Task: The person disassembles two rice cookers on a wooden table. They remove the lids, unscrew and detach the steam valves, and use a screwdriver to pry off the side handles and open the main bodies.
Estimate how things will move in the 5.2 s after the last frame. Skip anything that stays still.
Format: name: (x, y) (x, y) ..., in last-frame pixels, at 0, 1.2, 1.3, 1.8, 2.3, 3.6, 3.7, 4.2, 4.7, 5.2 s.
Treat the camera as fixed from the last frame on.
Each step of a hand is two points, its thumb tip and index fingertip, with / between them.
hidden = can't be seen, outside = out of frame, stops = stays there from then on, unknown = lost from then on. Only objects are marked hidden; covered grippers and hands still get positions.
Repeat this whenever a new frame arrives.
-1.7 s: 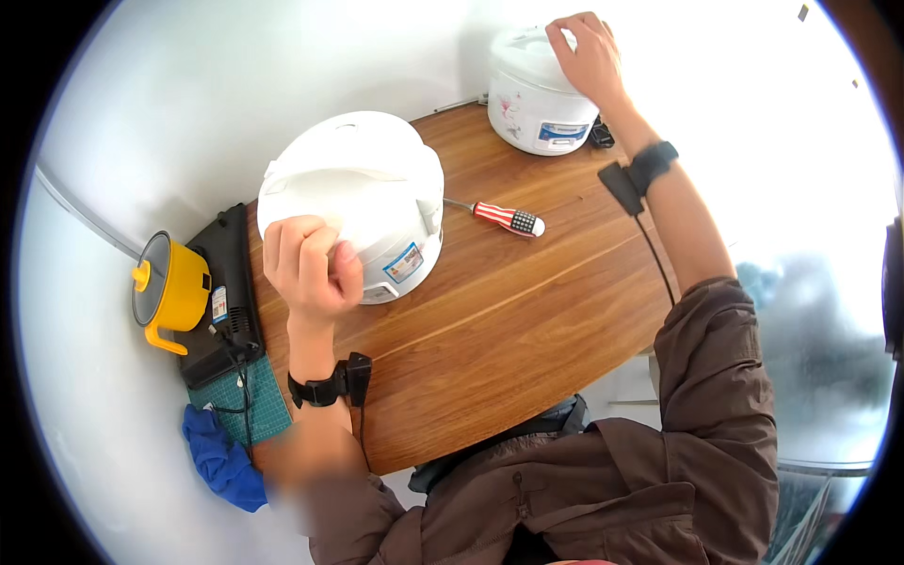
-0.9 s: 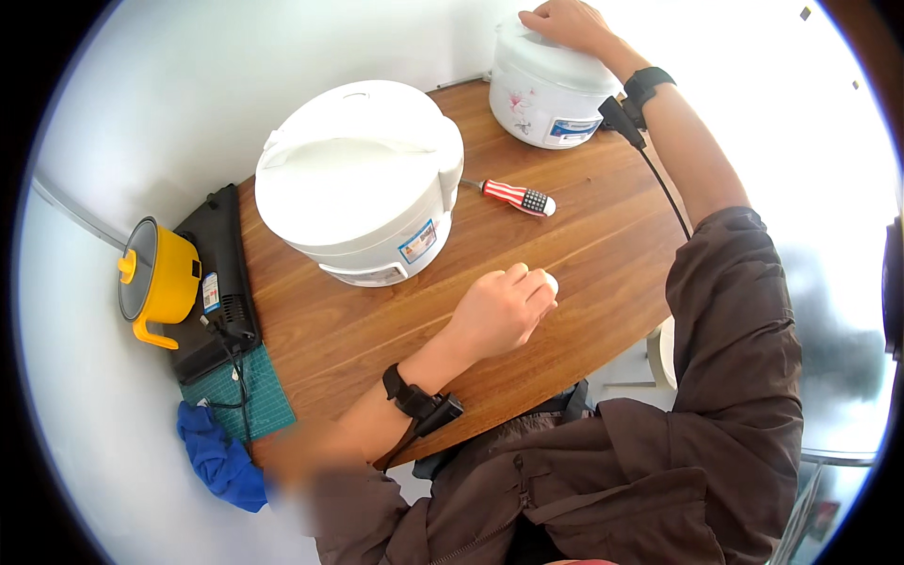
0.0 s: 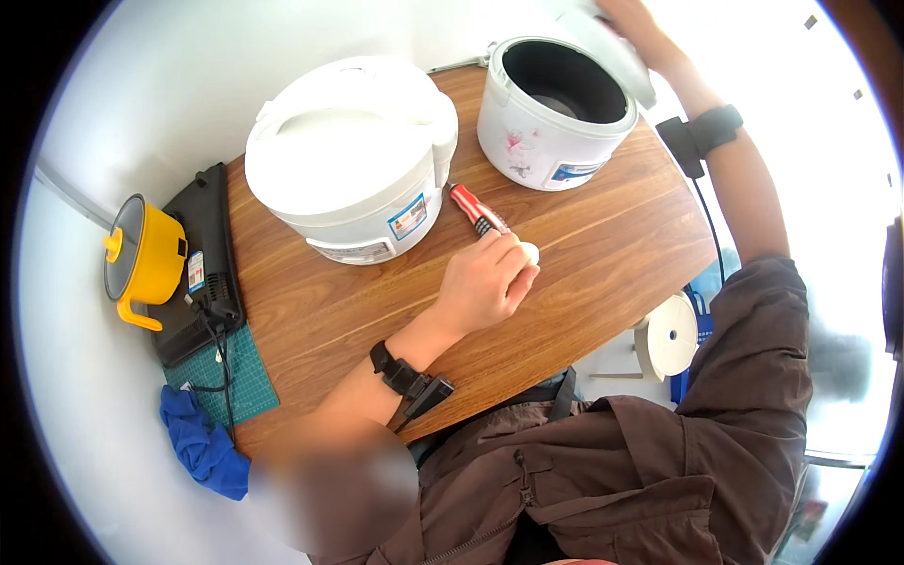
small white floral rice cooker: (557, 116) (571, 123) (570, 122) (562, 117) (560, 116) (552, 135) stops
white rubber sealing ring: (528, 254) hidden hidden hidden hidden (502, 228) (489, 266) (457, 248) (458, 242) (464, 241)
white plastic steam valve body: hidden hidden hidden hidden hidden (561, 77) (547, 152) (476, 233) (477, 238) (480, 240)
white steam valve cap: hidden hidden hidden hidden hidden (588, 79) (576, 150) (498, 228) stops
left hand: (531, 269)/(526, 263) (534, 28)/(539, 25) (542, 24)/(542, 21) (535, 21)/(547, 20) (545, 22)/(558, 20) (504, 191)/(510, 174) (493, 233)/(507, 219) (453, 254)/(446, 212) (458, 266)/(435, 226) (462, 267)/(462, 246)
right hand: outside/(576, 12) outside/(569, 23) outside/(555, 10) (559, 9)/outside (558, 14)/(554, 1) (561, 91)/(563, 57) (551, 167)/(553, 128) (484, 249)/(478, 217) (484, 257)/(481, 221) (485, 258)/(480, 222)

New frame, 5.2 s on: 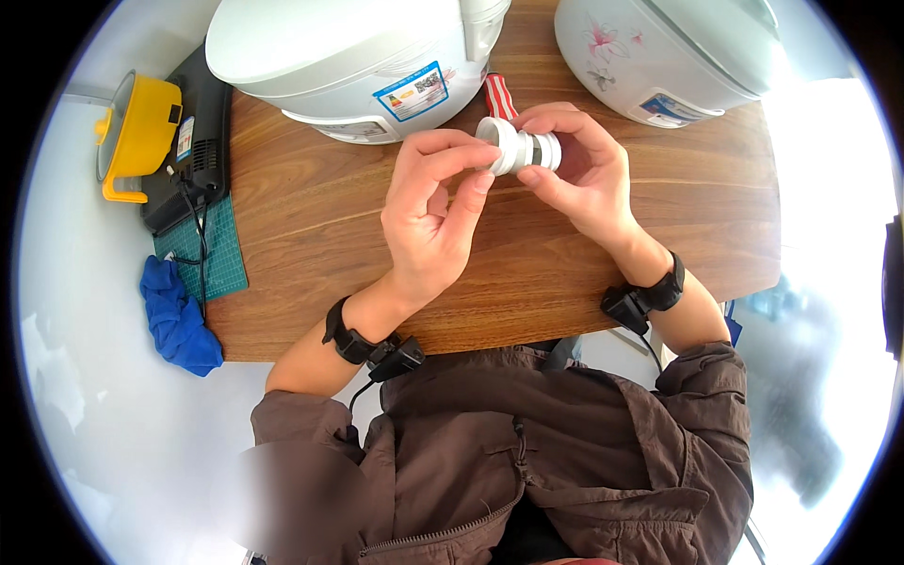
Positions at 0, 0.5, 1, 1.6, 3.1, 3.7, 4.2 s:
white rubber sealing ring: (496, 145) (498, 143) (497, 146) (505, 141) (483, 153) (492, 172) (504, 155)
white plastic steam valve body: (520, 150) (522, 144) (521, 147) (526, 141) (542, 134) (513, 165) (513, 155)
white steam valve cap: (549, 151) (553, 148) (554, 147) (552, 144) (576, 132) (540, 162) (543, 155)
left hand: (484, 178)/(490, 152) (489, 175)/(488, 136) (477, 160)/(476, 124) (510, 179)/(494, 114) (455, 170)/(460, 152) (485, 173)/(489, 135) (503, 178)/(498, 126)
right hand: (520, 176)/(528, 128) (522, 169)/(528, 119) (523, 170)/(526, 119) (525, 161)/(524, 122) (557, 144)/(541, 107) (519, 184)/(506, 139) (521, 177)/(527, 131)

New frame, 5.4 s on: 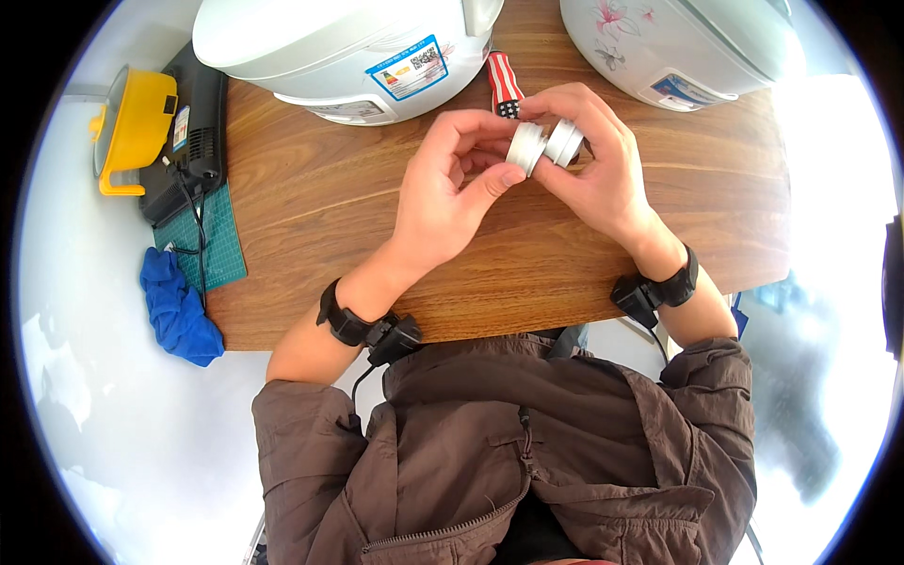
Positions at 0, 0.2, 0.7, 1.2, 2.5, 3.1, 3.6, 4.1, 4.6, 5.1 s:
white rubber sealing ring: (525, 148) (532, 151) (550, 157) (560, 167) (484, 141) (490, 155) (484, 149) (480, 154) (469, 153) (487, 163)
white plastic steam valve body: (527, 148) (532, 151) (550, 157) (560, 167) (487, 149) (491, 151) (489, 145) (486, 150) (485, 146) (496, 160)
white steam valve cap: (564, 143) (574, 153) (594, 174) (601, 183) (561, 176) (556, 184) (556, 178) (553, 185) (577, 128) (559, 160)
left hand: (527, 179)/(516, 126) (530, 180)/(522, 131) (526, 178)/(542, 149) (515, 184)/(553, 160) (485, 144)/(475, 117) (485, 154)/(464, 134) (480, 150)/(466, 123) (477, 144)/(463, 123) (492, 143)/(494, 122) (502, 151)/(507, 149)
right hand: (532, 151)/(535, 114) (539, 154)/(542, 118) (539, 159)/(572, 131) (538, 163)/(583, 141) (512, 175)/(523, 143) (519, 175)/(518, 149) (514, 178)/(515, 147) (511, 185)/(511, 153) (542, 149)/(571, 89) (518, 181)/(508, 132)

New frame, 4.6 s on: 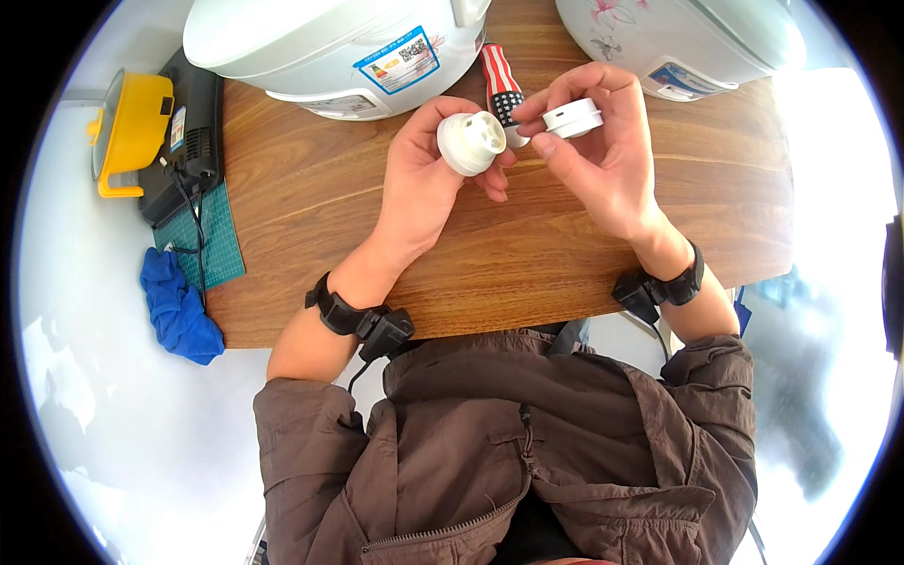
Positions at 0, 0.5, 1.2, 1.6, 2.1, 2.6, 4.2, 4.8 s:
white rubber sealing ring: (463, 145) (481, 155) (496, 150) (508, 155) (512, 142) (503, 136) (510, 125) (517, 137)
white plastic steam valve body: (479, 138) (490, 152) (496, 150) (508, 155) (512, 142) (504, 136) (491, 125) (498, 138)
white steam valve cap: (572, 119) (554, 151) (552, 145) (560, 147) (590, 114) (540, 137) (534, 125) (535, 134)
left hand: (486, 135)/(488, 114) (497, 143)/(502, 141) (523, 194)/(498, 113) (532, 202)/(512, 115) (515, 179)/(498, 114) (512, 165)/(486, 113) (505, 155)/(487, 97) (499, 161)/(499, 110)
right hand: (537, 140)/(565, 78) (513, 173)/(501, 124) (530, 152)/(494, 132) (544, 158)/(499, 133) (559, 137)/(579, 75) (524, 175)/(535, 92) (525, 164)/(521, 90) (520, 171)/(521, 119)

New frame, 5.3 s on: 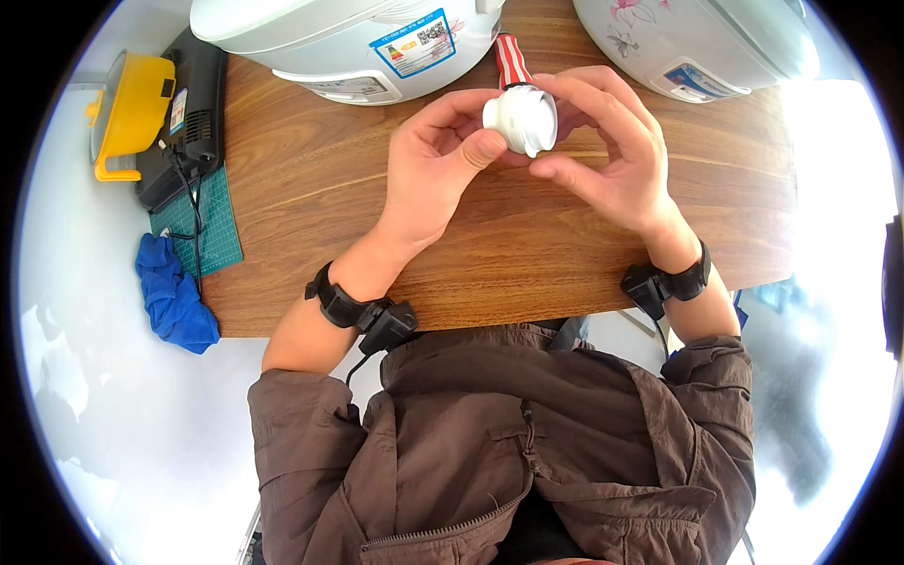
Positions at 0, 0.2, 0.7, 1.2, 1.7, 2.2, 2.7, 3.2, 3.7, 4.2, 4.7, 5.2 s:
white rubber sealing ring: (521, 121) (523, 126) (526, 130) (522, 131) (519, 134) (547, 145) (545, 129) (603, 92) (707, 92) hidden hidden hidden
white plastic steam valve body: (500, 117) (501, 121) (503, 126) (503, 125) (506, 129) (526, 142) (525, 130) (582, 92) (687, 86) hidden hidden hidden
white steam valve cap: (541, 120) (543, 126) (545, 131) (540, 130) (540, 136) (566, 146) (564, 129) (625, 95) (728, 101) hidden hidden hidden
left hand: (505, 140)/(510, 96) (505, 142)/(509, 96) (516, 151)/(507, 104) (502, 135)/(515, 111) (481, 119)/(516, 121) (525, 162)/(518, 121) (526, 161)/(514, 104) (493, 148)/(501, 113) (614, 12)/outside (770, 182)/(794, 167) (663, 324)/(674, 321) (652, 309)/(658, 305)
right hand: (528, 168)/(534, 84) (535, 162)/(540, 94) (543, 157)/(544, 102) (533, 165)/(543, 97) (529, 168)/(547, 105) (533, 173)/(529, 111) (538, 171)/(539, 79) (582, 129)/(595, 48) (663, 112)/(747, 79) unknown

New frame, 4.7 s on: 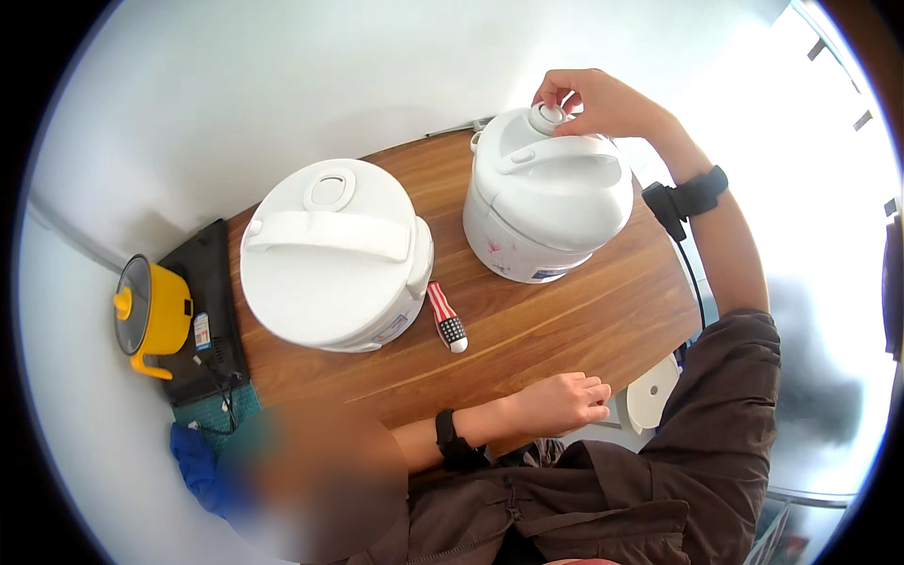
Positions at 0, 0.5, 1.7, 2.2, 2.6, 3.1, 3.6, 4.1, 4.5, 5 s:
white rubber sealing ring: (547, 119) (550, 124) (551, 122) (560, 103) (543, 258) (512, 263) (499, 258) (489, 256) (553, 106) (551, 122)
white plastic steam valve body: (544, 123) (546, 128) (549, 126) (549, 111) (527, 263) (497, 269) (484, 262) (471, 257) (549, 113) (548, 126)
white steam valve cap: (551, 112) (555, 116) (556, 115) (571, 97) (562, 256) (528, 256) (516, 253) (504, 256) (556, 98) (554, 116)
left hand: (588, 420)/(595, 415) (580, 414)/(582, 410) (582, 407)/(584, 402) (590, 400)/(593, 393) (546, 317)/(509, 238) (535, 299)/(504, 227) (529, 298)/(493, 223) (468, 275)/(488, 213) (532, 297)/(530, 240) (543, 311)/(547, 255)
right hand: (557, 133)/(553, 111) (561, 130)/(550, 107) (562, 131)/(541, 106) (566, 129)/(555, 84) (554, 288)/(549, 226) (521, 274)/(524, 241) (511, 286)/(514, 233) (508, 276)/(492, 211) (563, 116)/(567, 96) (565, 133)/(564, 112)

